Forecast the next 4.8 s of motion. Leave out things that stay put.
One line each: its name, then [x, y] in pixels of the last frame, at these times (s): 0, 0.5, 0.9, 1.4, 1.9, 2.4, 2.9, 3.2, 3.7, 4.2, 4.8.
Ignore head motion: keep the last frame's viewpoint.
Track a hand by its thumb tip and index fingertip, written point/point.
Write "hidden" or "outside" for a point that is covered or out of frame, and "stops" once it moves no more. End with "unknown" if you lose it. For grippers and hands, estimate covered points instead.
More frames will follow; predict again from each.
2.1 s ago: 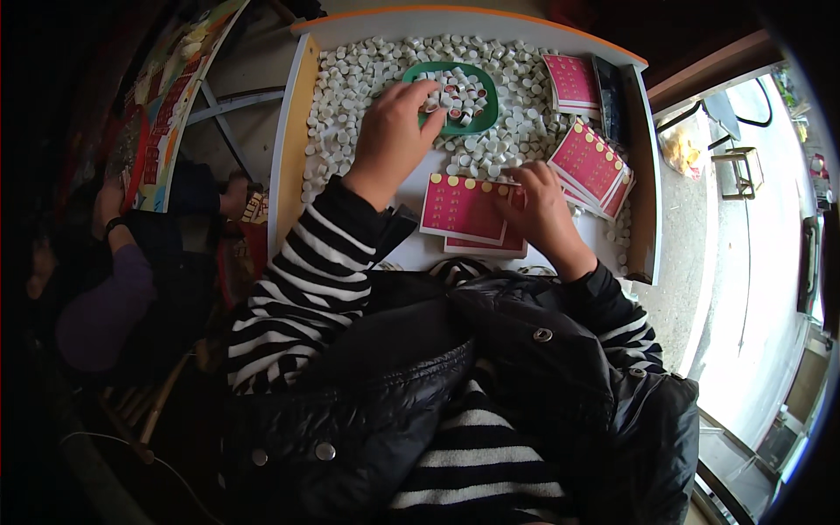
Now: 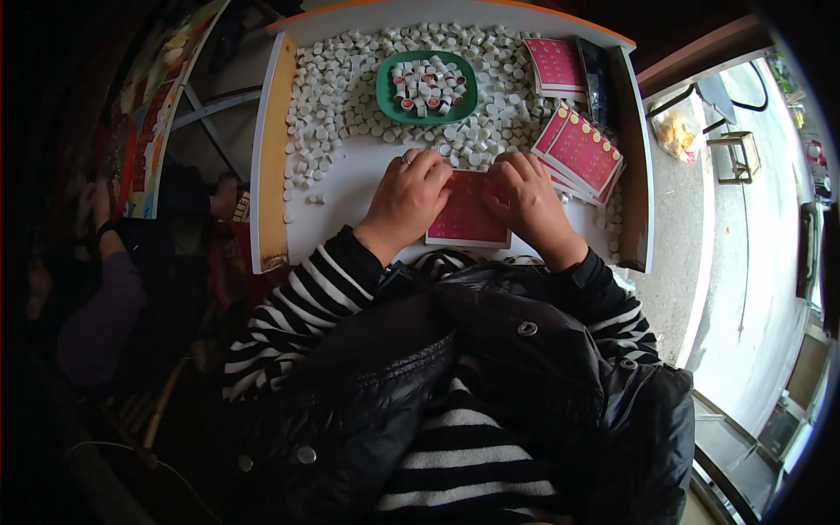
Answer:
pink sticker sheet: [469, 207] [469, 207] [470, 207] [466, 207] [460, 225] [457, 234] [441, 208] [456, 175] [467, 210] [463, 195] [454, 191]
left hand: [445, 191]/[447, 171] [444, 189]/[440, 169] [446, 190]/[445, 169] [437, 182]/[439, 162] [461, 182]/[474, 167] [470, 188]/[472, 183] [418, 184]/[417, 143] [400, 152]/[418, 124] [454, 185]/[463, 174] [459, 188]/[460, 177] [459, 189]/[458, 184]
right hand: [490, 195]/[495, 171] [502, 199]/[506, 173] [501, 194]/[503, 169] [499, 192]/[504, 175] [485, 191]/[485, 188] [488, 194]/[492, 184] [503, 182]/[506, 179] [500, 179]/[503, 177] [499, 183]/[502, 178] [486, 187]/[489, 182] [484, 187]/[489, 183]

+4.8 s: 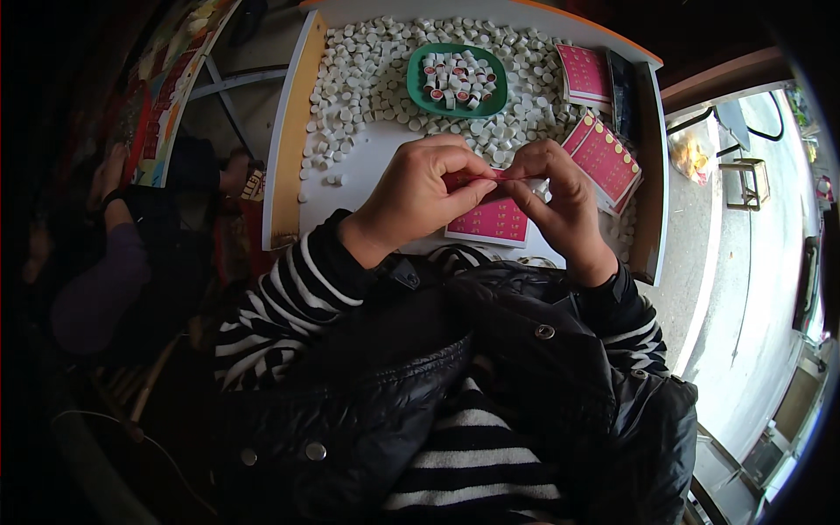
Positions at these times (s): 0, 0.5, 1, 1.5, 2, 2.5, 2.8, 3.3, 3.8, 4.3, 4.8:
pink sticker sheet: [488, 184] [487, 184] [488, 194] [472, 207] [469, 204] [479, 205] stops
small white cap: hidden hidden hidden hidden hidden [371, 130] [434, 166] [446, 175] [436, 138] hidden hidden
left hand: [486, 184]/[486, 179] [467, 182]/[466, 175] [456, 173]/[459, 173] [455, 174]/[454, 170] [366, 146]/[355, 138] [380, 139]/[371, 135] [434, 175]/[436, 155] [449, 183]/[456, 158] [439, 150]/[443, 124] [363, 145]/[351, 133] [356, 148]/[347, 139]
right hand: [511, 185]/[516, 182] [519, 183]/[524, 181] [524, 182]/[525, 182] [471, 192]/[474, 170] [470, 185]/[472, 167] [472, 184]/[480, 173] [504, 177]/[491, 172] [484, 185]/[458, 175] [485, 183]/[483, 169] [490, 192]/[491, 175] [496, 192]/[495, 172]

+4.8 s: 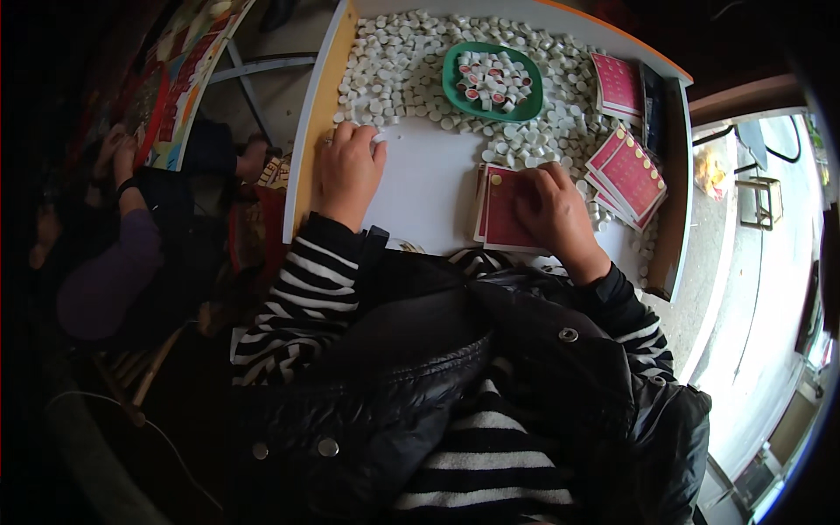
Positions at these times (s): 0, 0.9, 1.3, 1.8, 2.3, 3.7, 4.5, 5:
small white cap: [377, 138] [494, 176] [498, 167] hidden hidden hidden hidden hidden
small white cap: hidden hidden hidden hidden hidden [480, 169] [492, 153] hidden
left hand: [384, 142]/[376, 133] [494, 184]/[499, 164] [497, 181]/[503, 160] [461, 120]/[456, 94] [376, 177]/[366, 161] [478, 165]/[492, 160] [487, 151]/[496, 142] [406, 134]/[400, 120]
right hand: [525, 197]/[526, 177] [528, 191]/[509, 178] [521, 189]/[507, 176] [526, 199]/[532, 175] [532, 191]/[539, 182] [518, 190]/[501, 177] [526, 191]/[523, 171] [537, 198]/[543, 177]

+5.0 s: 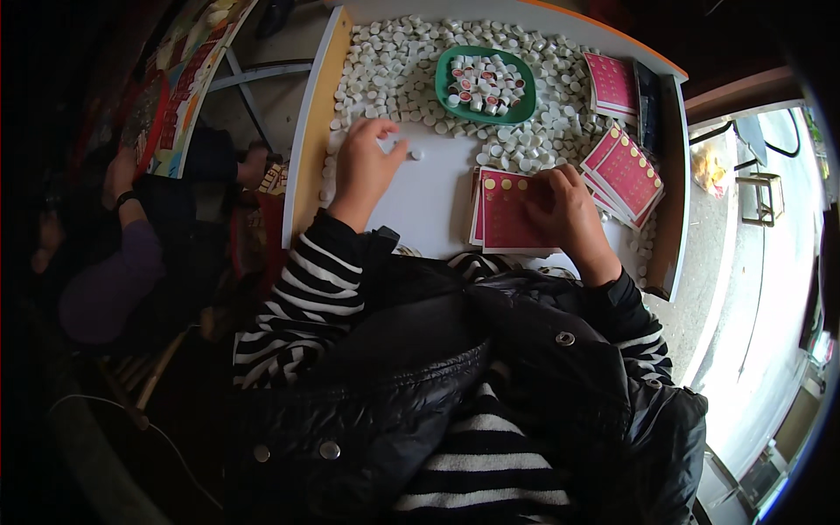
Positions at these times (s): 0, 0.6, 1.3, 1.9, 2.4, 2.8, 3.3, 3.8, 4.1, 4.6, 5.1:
small white cap: hidden [473, 163] [495, 172] [496, 170] [494, 173] [493, 165] hidden hidden hidden hidden hidden
small white cap: hidden hidden hidden hidden hidden hidden hidden [379, 138] [492, 175] [510, 192] [506, 178]
left hand: [400, 140]/[393, 126] [468, 163]/[470, 155] [483, 165]/[496, 164] [481, 163]/[497, 162] [481, 161]/[498, 159] [487, 170]/[499, 158] [464, 108]/[457, 87] [382, 145]/[377, 137] [479, 165]/[487, 161] [505, 185]/[514, 185] [495, 169]/[511, 169]
right hand: [531, 199]/[536, 178] [533, 200]/[541, 180] [532, 203]/[540, 184] [539, 194]/[528, 177] [532, 189]/[508, 174] [520, 191]/[503, 174] [544, 193]/[551, 176] [552, 197]/[555, 178] [550, 199]/[553, 178] [549, 192]/[553, 178] [543, 198]/[529, 185]

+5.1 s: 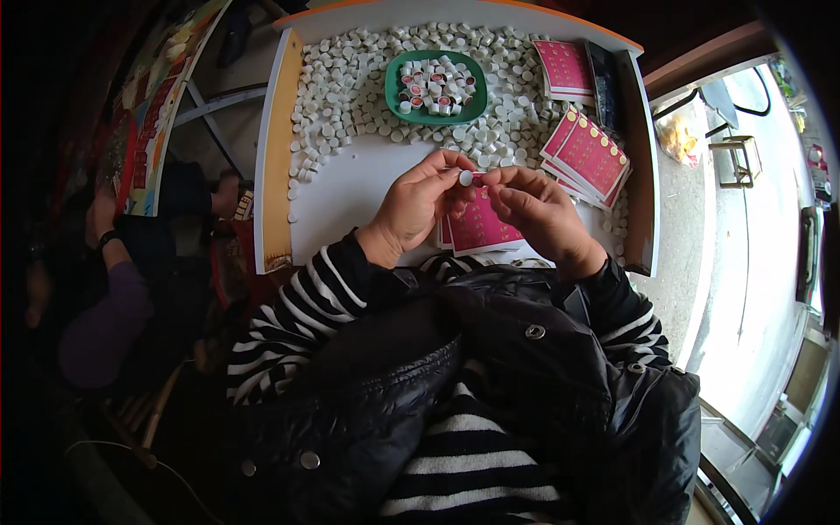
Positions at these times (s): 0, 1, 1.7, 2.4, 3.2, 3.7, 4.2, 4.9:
pink sticker sheet: [483, 218] [485, 210] [487, 192] [484, 189] [474, 196] [472, 187] [476, 202] [475, 206]
small white cap: [466, 177] [433, 87] hidden hidden hidden hidden hidden hidden
left hand: [454, 169]/[470, 167] [442, 104]/[434, 83] [464, 189]/[460, 175] [483, 189]/[485, 159] [462, 178]/[463, 164] [465, 184]/[463, 178] [451, 170]/[462, 162] [461, 172]/[468, 154]
right hand: [504, 192]/[490, 181] [515, 193]/[518, 167] [510, 192]/[508, 171] [505, 192]/[488, 179] [509, 189]/[513, 178] [497, 185]/[499, 180] [506, 175]/[501, 170] [504, 185]/[499, 158]

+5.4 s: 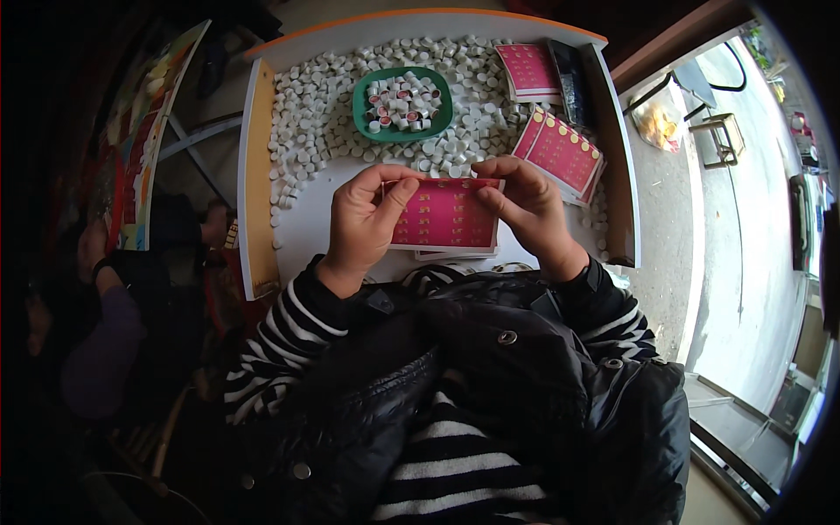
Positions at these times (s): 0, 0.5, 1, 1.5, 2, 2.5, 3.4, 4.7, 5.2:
pink sticker sheet: [442, 214] [460, 214] [444, 218] [446, 218] [451, 220] stops
small white cap: hidden hidden hidden [329, 163] [411, 193] [414, 195] hidden hidden hidden
left hand: [414, 183]/[422, 179] [421, 190]/[427, 184] [347, 165]/[341, 156] [328, 167]/[321, 162] [412, 200]/[411, 183] [419, 201]/[418, 182] [324, 167]/[315, 157] [430, 209]/[433, 197] [324, 156]/[314, 134]
right hand: [480, 193]/[477, 171] [494, 185]/[497, 175] [440, 204]/[439, 178] [436, 203]/[435, 183] [443, 195]/[443, 188] [441, 200]/[423, 194] [454, 208]/[451, 184] [442, 200]/[443, 161] [614, 264]/[627, 239]

